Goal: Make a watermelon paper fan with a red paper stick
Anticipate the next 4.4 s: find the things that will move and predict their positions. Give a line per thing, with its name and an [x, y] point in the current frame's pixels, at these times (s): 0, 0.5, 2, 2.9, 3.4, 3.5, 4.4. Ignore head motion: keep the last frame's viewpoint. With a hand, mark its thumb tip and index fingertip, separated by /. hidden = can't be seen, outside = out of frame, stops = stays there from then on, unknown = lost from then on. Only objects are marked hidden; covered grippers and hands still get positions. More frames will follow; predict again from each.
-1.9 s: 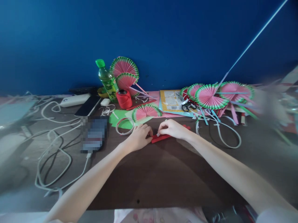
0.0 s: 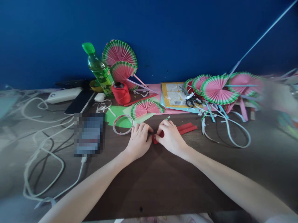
roll of double-sided tape: [122, 125] [122, 125] [122, 125] [122, 125] [128, 118] [140, 114] [152, 119]
left hand: [149, 135]/[151, 134] [149, 136]/[151, 133] [150, 136]/[151, 133] [143, 128]/[146, 125] [137, 121]/[135, 119] [147, 122]/[146, 119] [158, 126]/[158, 120]
right hand: [157, 135]/[159, 137] [159, 133]/[159, 132] [160, 133]/[161, 130] [158, 125]/[161, 126] [162, 123]/[157, 121] [163, 124]/[158, 118] [164, 125]/[155, 114]

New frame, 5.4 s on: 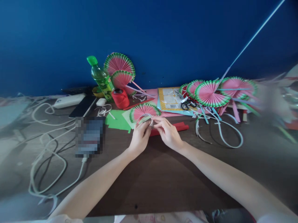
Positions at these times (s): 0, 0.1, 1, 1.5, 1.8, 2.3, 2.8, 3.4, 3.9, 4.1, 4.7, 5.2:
roll of double-sided tape: [145, 122] [145, 122] [136, 120] [136, 120] [136, 120] [136, 120] [136, 120] [136, 119] [145, 115] [147, 118] [146, 118] [147, 121]
left hand: [150, 127]/[154, 124] [148, 126]/[153, 124] [155, 131]/[156, 128] [158, 135]/[157, 133] [157, 135]/[157, 134] [159, 136]/[158, 132] [158, 135]/[157, 134] [136, 127]/[138, 127] [150, 119]/[148, 118] [153, 123]/[151, 119] [153, 122]/[156, 121] [152, 124]/[155, 131]
right hand: [157, 127]/[155, 130] [157, 127]/[155, 130] [161, 126]/[163, 128] [161, 127]/[163, 130] [161, 127]/[163, 130] [161, 128]/[164, 129] [163, 127]/[168, 127] [160, 124]/[165, 126] [162, 116]/[153, 112] [157, 121]/[149, 113] [158, 121]/[152, 121] [157, 123]/[159, 126]

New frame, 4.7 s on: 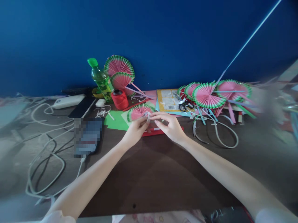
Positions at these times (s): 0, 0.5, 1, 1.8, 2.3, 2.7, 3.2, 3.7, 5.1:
roll of double-sided tape: [145, 119] [146, 121] [146, 118] [122, 122] [122, 122] [122, 122] [122, 122] [122, 122] [124, 120]
left hand: [152, 122]/[155, 122] [151, 124]/[153, 131] [145, 118]/[149, 123] [161, 142]/[161, 130] [161, 142]/[161, 131] [161, 142]/[161, 131] [161, 142]/[161, 131] [161, 142]/[161, 132] [135, 122]/[135, 123]
right hand: [157, 122]/[150, 121] [155, 124]/[157, 126] [157, 121]/[162, 117] [166, 121]/[169, 119] [165, 126]/[166, 125] [165, 126]/[166, 125] [166, 126]/[165, 126] [165, 125]/[167, 126] [174, 107]/[173, 113]

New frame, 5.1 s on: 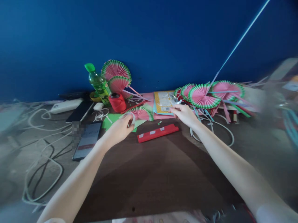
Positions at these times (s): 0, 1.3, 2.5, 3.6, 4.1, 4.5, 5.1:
roll of double-sided tape: [122, 123] [145, 125] [119, 124] stops
left hand: [133, 125]/[133, 126] [151, 126]/[154, 131] [134, 123]/[132, 121] [172, 138]/[171, 130] [173, 139]/[171, 130] [173, 138]/[171, 131] [167, 134]/[169, 131]
right hand: [170, 109]/[170, 115] [152, 126]/[152, 128] [173, 125]/[175, 123] [173, 128]/[173, 122] [176, 126]/[179, 123] [170, 129]/[179, 124] [171, 130]/[172, 126]

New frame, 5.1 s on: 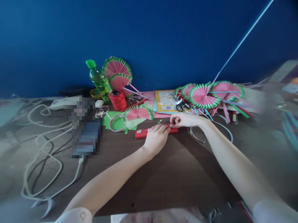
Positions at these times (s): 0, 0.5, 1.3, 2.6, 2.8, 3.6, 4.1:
rolled red paper strip: [156, 131] [151, 133] [148, 136] [149, 137] [148, 131] [144, 128] [148, 128]
left hand: [167, 133]/[169, 129] [164, 125]/[164, 127] [157, 122]/[160, 124] [158, 121]/[160, 122] [158, 121]/[158, 122] [153, 121]/[153, 123] [155, 123]/[155, 120]
right hand: [171, 128]/[172, 125] [166, 124]/[166, 124] [163, 119]/[159, 122] [164, 118]/[161, 120] [171, 112]/[169, 114] [188, 114]/[183, 117] [161, 120]/[163, 122]

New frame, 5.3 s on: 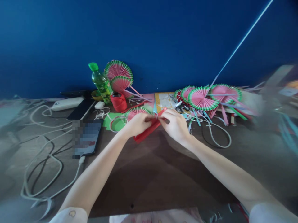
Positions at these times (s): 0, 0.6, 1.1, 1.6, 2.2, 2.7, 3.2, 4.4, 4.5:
rolled red paper strip: [150, 126] [152, 129] [151, 129] [148, 128] [151, 127] [154, 126] [154, 122] [158, 123] [158, 123]
left hand: [152, 124]/[157, 125] [154, 124]/[157, 126] [155, 123]/[157, 126] [149, 125]/[144, 130] [152, 124]/[143, 128] [151, 125]/[149, 128] [147, 121]/[145, 125] [154, 123]/[155, 128] [154, 122]/[155, 128]
right hand: [160, 117]/[159, 122] [161, 119]/[159, 123] [163, 121]/[160, 123] [184, 117]/[182, 120] [180, 109]/[176, 111] [164, 121]/[162, 122] [165, 111]/[162, 113] [160, 120]/[159, 123] [160, 120]/[159, 123]

